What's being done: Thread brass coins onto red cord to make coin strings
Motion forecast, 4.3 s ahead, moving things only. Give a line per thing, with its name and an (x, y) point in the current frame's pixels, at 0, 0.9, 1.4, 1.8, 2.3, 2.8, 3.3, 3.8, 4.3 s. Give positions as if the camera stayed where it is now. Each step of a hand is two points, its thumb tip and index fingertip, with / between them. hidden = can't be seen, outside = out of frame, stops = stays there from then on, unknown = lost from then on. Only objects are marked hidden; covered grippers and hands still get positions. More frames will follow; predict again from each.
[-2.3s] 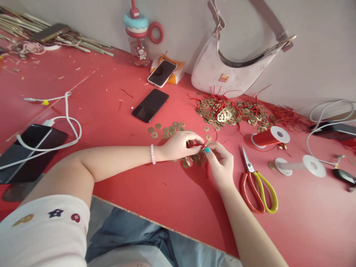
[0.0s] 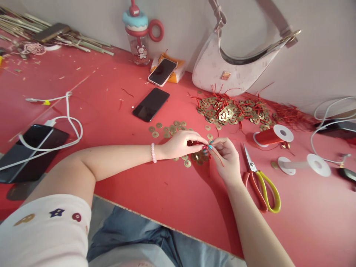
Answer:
brass coins on short red cord: (206, 148) (209, 145) (205, 143) (203, 142) (203, 141) (205, 143) stops
left hand: (203, 147)/(208, 146) (206, 147)/(209, 147) (205, 141)/(208, 139) (203, 138)/(205, 136) (206, 138)/(207, 136) (204, 142)/(208, 140) (203, 142)/(209, 141) stops
right hand: (208, 146)/(211, 146) (212, 145)/(210, 141) (202, 148)/(205, 144) (203, 150)/(200, 146) (205, 149)/(201, 147) (202, 149)/(199, 147) (204, 147)/(206, 147) stops

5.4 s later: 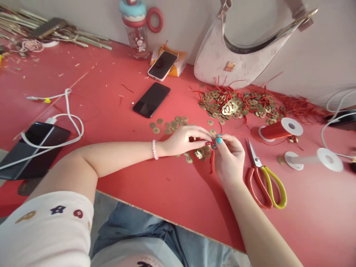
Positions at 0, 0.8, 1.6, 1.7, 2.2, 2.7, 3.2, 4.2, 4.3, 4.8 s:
left hand: (207, 143)/(214, 143) (207, 142)/(213, 144) (207, 137)/(212, 137) (206, 135)/(212, 135) (206, 135)/(211, 136) (206, 140)/(212, 140) (208, 146)/(213, 146) (206, 141)/(207, 140) (206, 142)/(207, 140) (204, 144)/(207, 144)
right hand: (217, 140)/(218, 138) (214, 138)/(215, 132) (213, 141)/(215, 135) (212, 141)/(215, 136) (211, 142)/(210, 140) (213, 140)/(213, 138) (217, 138)/(217, 138) (222, 139)/(214, 145) (214, 142)/(209, 146) (210, 146)/(208, 151)

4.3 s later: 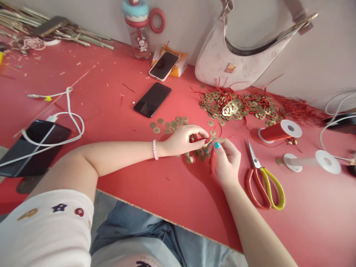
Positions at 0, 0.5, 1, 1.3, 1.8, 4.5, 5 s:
spool of red cord: (279, 132) (279, 132) (279, 132) (279, 132) (279, 132) (282, 132) (306, 102)
left hand: (206, 142)/(207, 141) (204, 145)/(207, 144) (205, 141)/(209, 139) (203, 135)/(207, 133) (207, 134)/(206, 130) unknown
right hand: (215, 143)/(209, 147) (210, 147)/(208, 151) (215, 144)/(214, 145) (214, 142)/(213, 139) (198, 147)/(200, 139) (277, 127)/(301, 118) (299, 102)/(322, 86)

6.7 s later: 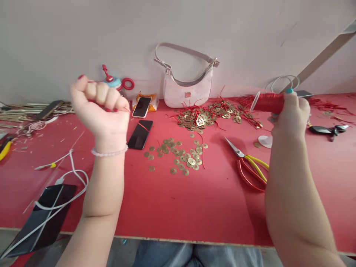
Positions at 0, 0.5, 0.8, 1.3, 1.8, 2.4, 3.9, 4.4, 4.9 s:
spool of red cord: (270, 102) (260, 112) (243, 124) stops
long strand of red cord: (139, 122) (102, 110) (100, 112) (157, 125) (166, 130) (160, 122) (156, 124) stops
left hand: (90, 78)/(91, 104) (59, 97)/(60, 109) (42, 95)/(52, 111) (145, 84)/(147, 91) (161, 94)/(165, 104) (132, 77)/(133, 95) (106, 85)/(113, 91) stops
right hand: (285, 93)/(277, 96) (270, 105)/(261, 107) (240, 122)/(245, 117) (211, 121)/(202, 119) (176, 142)/(171, 136) (175, 142)/(171, 149) (180, 143)/(180, 149) stops

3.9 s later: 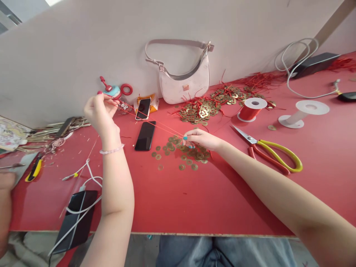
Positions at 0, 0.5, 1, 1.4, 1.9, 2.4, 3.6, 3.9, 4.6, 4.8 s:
long strand of red cord: (156, 124) (155, 124) (156, 124) (157, 123) (157, 123) (157, 124) (188, 129) (188, 128) (191, 130) (193, 131)
left hand: (103, 97)/(109, 100) (104, 98)/(111, 101) (105, 96)/(112, 99) (101, 95)/(109, 97) (108, 98)/(109, 101) (101, 100)/(103, 103) (184, 126)/(177, 135) (182, 125)/(175, 134) (190, 133)/(192, 134) (191, 133)/(192, 134)
right hand: (184, 139)/(184, 145) (183, 139)/(183, 145) (183, 139)/(183, 145) (185, 137)/(185, 144) (186, 137)/(185, 142) (186, 136)/(186, 142) (195, 130)/(192, 132) (197, 129)/(195, 132) (196, 131)/(193, 133) (203, 129)/(197, 125)

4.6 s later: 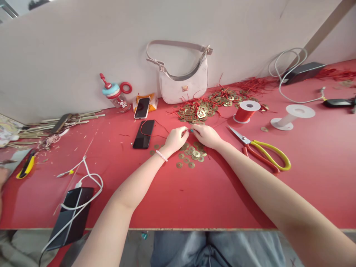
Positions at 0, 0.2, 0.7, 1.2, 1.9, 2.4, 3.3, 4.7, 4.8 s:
red and yellow scissors: (259, 149) (259, 149) (253, 150) (244, 151) (219, 168) (216, 164) (217, 162) stops
left hand: (188, 132)/(189, 133) (189, 132)/(190, 133) (189, 133)/(191, 134) (190, 134)/(193, 134) (191, 134)/(194, 135) (191, 135)/(193, 137) (192, 135)/(194, 138) (191, 136)/(189, 143) (191, 136)/(188, 143)
right hand: (194, 131)/(190, 132) (201, 128)/(195, 124) (252, 152)/(262, 154) (249, 149)/(238, 153) (221, 158)/(225, 174) (219, 154)/(219, 169) (213, 157)/(215, 167) (214, 150)/(219, 167) (213, 150)/(220, 167)

